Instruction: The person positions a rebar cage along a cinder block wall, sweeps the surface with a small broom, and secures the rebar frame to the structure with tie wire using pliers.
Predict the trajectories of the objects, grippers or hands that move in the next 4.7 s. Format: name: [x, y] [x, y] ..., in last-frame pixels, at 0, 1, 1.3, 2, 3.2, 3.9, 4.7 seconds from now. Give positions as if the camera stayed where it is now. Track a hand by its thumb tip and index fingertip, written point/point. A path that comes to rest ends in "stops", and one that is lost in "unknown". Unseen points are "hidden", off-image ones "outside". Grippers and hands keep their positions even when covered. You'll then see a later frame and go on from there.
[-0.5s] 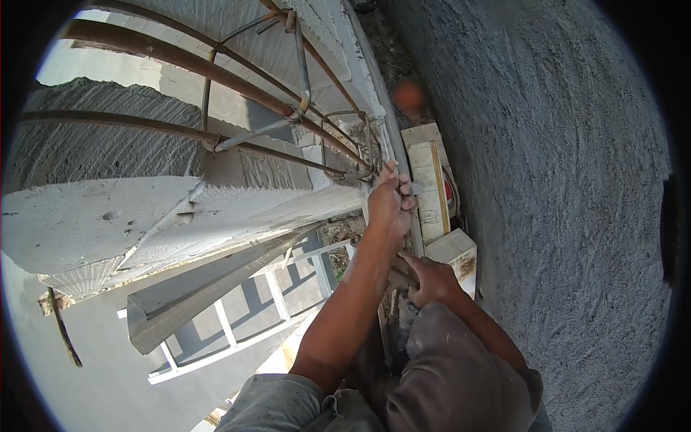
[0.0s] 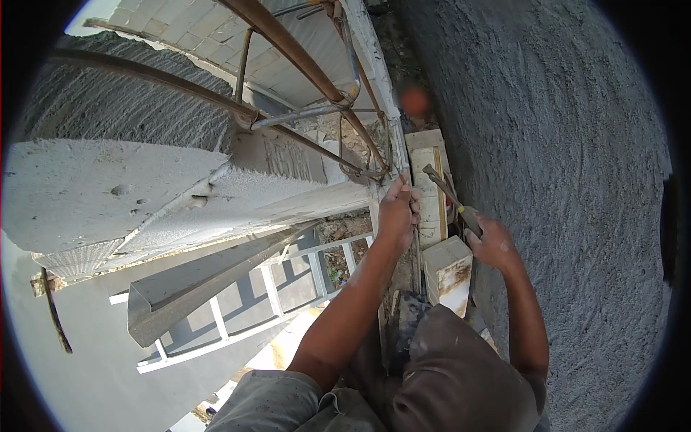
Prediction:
long-handled pliers with yellow bands: [453, 199] [416, 167] [413, 166] [433, 158] [427, 233] [416, 200] [412, 202]
thin tie wire: [421, 195] [404, 181] [405, 181] [405, 153] [408, 175] hidden hidden
left hand: [407, 187]/[408, 176] [411, 194]/[411, 184] [412, 195]/[411, 184] [403, 153]/[400, 140] [418, 187]/[418, 183] [423, 198]/[416, 193] [421, 198]/[414, 192]
right hand: [471, 236]/[470, 211] [425, 188]/[428, 162] [423, 185]/[425, 162] [448, 178]/[431, 158] [423, 254]/[435, 229] [393, 163]/[391, 157] [388, 159]/[389, 157]

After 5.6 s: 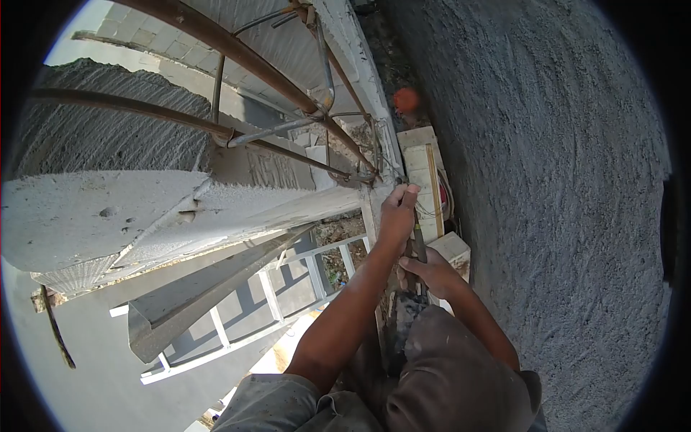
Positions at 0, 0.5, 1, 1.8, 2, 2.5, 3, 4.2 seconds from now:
long-handled pliers with yellow bands: [416, 232] [419, 175] [412, 173] [410, 164] [408, 161] [408, 157] [406, 165] [417, 172]
thin tie wire: [418, 189] [417, 202] [397, 181] [395, 185] [393, 185] [392, 183] [390, 186] [422, 181]
left hand: [413, 187]/[417, 194] [405, 177]/[408, 185] [399, 186]/[399, 193] [400, 191]/[400, 199] [399, 194]/[398, 203] [399, 193]/[396, 197] [395, 197]/[397, 203] [406, 157]/[420, 163]
right hand: [404, 260]/[403, 257] [455, 204]/[439, 172] [431, 202]/[424, 163] [435, 182]/[424, 152] [434, 177]/[422, 149] [437, 169]/[423, 145] [429, 198]/[435, 188] [431, 194]/[435, 187]

